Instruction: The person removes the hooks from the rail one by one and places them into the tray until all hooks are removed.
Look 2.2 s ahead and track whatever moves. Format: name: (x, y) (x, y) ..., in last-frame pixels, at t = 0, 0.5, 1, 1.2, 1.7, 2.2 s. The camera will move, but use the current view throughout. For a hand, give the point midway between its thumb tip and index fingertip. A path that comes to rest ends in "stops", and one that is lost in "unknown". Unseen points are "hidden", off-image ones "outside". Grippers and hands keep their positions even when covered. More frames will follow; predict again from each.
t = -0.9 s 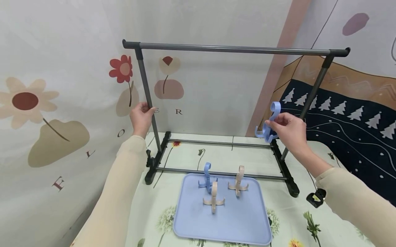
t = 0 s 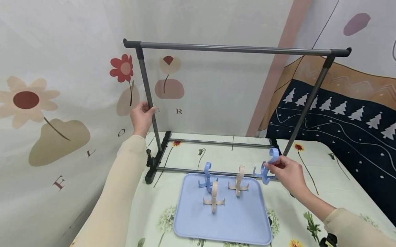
light blue plastic hook: (268, 167) (261, 184) (254, 194) (253, 196) stops
right hand: (263, 165) (255, 183) (248, 191) (246, 194) (245, 195) (251, 196)

